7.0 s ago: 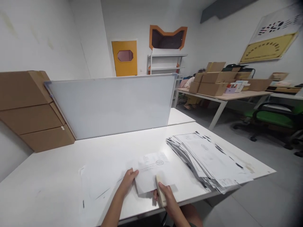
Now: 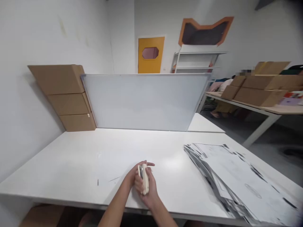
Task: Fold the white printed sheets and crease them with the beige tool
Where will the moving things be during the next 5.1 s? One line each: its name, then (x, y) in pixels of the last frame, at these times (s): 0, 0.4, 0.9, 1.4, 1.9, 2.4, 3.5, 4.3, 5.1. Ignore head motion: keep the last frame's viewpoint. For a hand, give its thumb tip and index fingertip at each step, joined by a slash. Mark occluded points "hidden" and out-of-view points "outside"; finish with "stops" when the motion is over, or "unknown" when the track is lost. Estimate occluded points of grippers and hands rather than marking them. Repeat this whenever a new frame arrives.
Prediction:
beige stapler: (144, 178) (145, 168) (146, 150) (145, 152) (145, 152) (144, 148) (139, 146) (148, 147) (143, 149)
white paper sheet: (115, 164) (115, 164) (115, 164) (115, 164) (115, 164) (115, 164) (115, 164) (122, 150) (125, 147)
left hand: (146, 161)/(153, 166) (140, 156)/(150, 160) (146, 146)/(143, 142) (144, 144)/(145, 144) (145, 146)/(145, 144) (144, 148)/(142, 143) (138, 145)/(136, 142) (141, 147)/(141, 146) (138, 147)/(141, 149)
right hand: (146, 167)/(138, 173) (146, 160)/(143, 164) (145, 144)/(143, 146) (147, 144)/(142, 146) (147, 144)/(142, 146) (147, 145)/(142, 149) (140, 146)/(140, 144) (148, 142)/(146, 144) (140, 145)/(140, 148)

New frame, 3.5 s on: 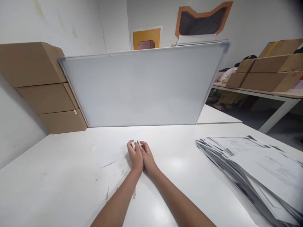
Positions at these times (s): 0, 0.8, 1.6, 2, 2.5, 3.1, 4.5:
beige stapler: (137, 146) (150, 147) (144, 149) (147, 149) (150, 149) (152, 146) (148, 147)
white paper sheet: (113, 152) (115, 153) (118, 150) (117, 148) (121, 150) (124, 144) (122, 140)
left hand: (136, 145)/(134, 141) (140, 147)/(141, 145) (137, 147)/(142, 150) (139, 149)/(144, 144) (144, 149)/(148, 145) (145, 150)/(149, 145) (123, 140)/(124, 136)
right hand: (139, 146)/(139, 144) (150, 140)/(146, 143) (140, 145)/(140, 148) (144, 141)/(142, 148) (147, 142)/(146, 146) (152, 140)/(148, 144) (146, 142)/(145, 146)

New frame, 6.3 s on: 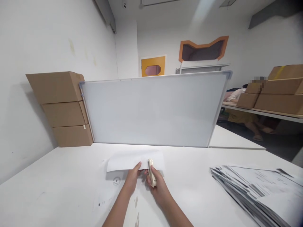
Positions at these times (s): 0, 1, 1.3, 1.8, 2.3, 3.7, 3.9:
beige stapler: (151, 173) (150, 174) (150, 174) (150, 175) (151, 175) (147, 180) (147, 180)
left hand: (141, 161)/(144, 168) (148, 161)/(145, 176) (148, 161)/(145, 176) (144, 160)/(145, 179) (147, 162)/(148, 182) (145, 163)/(145, 178) (145, 162)/(143, 178)
right hand: (152, 164)/(146, 172) (148, 164)/(146, 176) (148, 164)/(145, 175) (150, 166)/(146, 177) (152, 165)/(147, 178) (146, 169)/(144, 177) (145, 168)/(143, 177)

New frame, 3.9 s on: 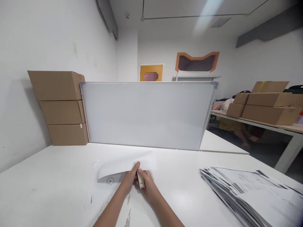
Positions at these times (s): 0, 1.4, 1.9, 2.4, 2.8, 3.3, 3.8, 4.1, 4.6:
beige stapler: (140, 178) hidden hidden (144, 171) (143, 172) (145, 167) stops
white paper sheet: (126, 163) hidden hidden (127, 155) (128, 159) (131, 155) (138, 154) (141, 156) (141, 156)

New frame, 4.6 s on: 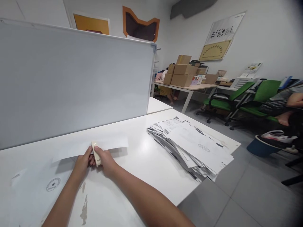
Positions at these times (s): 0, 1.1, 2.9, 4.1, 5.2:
beige stapler: (96, 154) (95, 155) (84, 160) (80, 163) (74, 165)
white paper sheet: (88, 146) (92, 146) (102, 148) stops
left hand: (93, 146)/(90, 162) (95, 146)/(90, 161) (79, 148)/(85, 152) (76, 149)/(84, 158) (65, 151)/(78, 158)
right hand: (95, 147)/(90, 159) (94, 148)/(91, 159) (95, 149)/(90, 153) (95, 152)/(95, 161) (97, 151)/(96, 155)

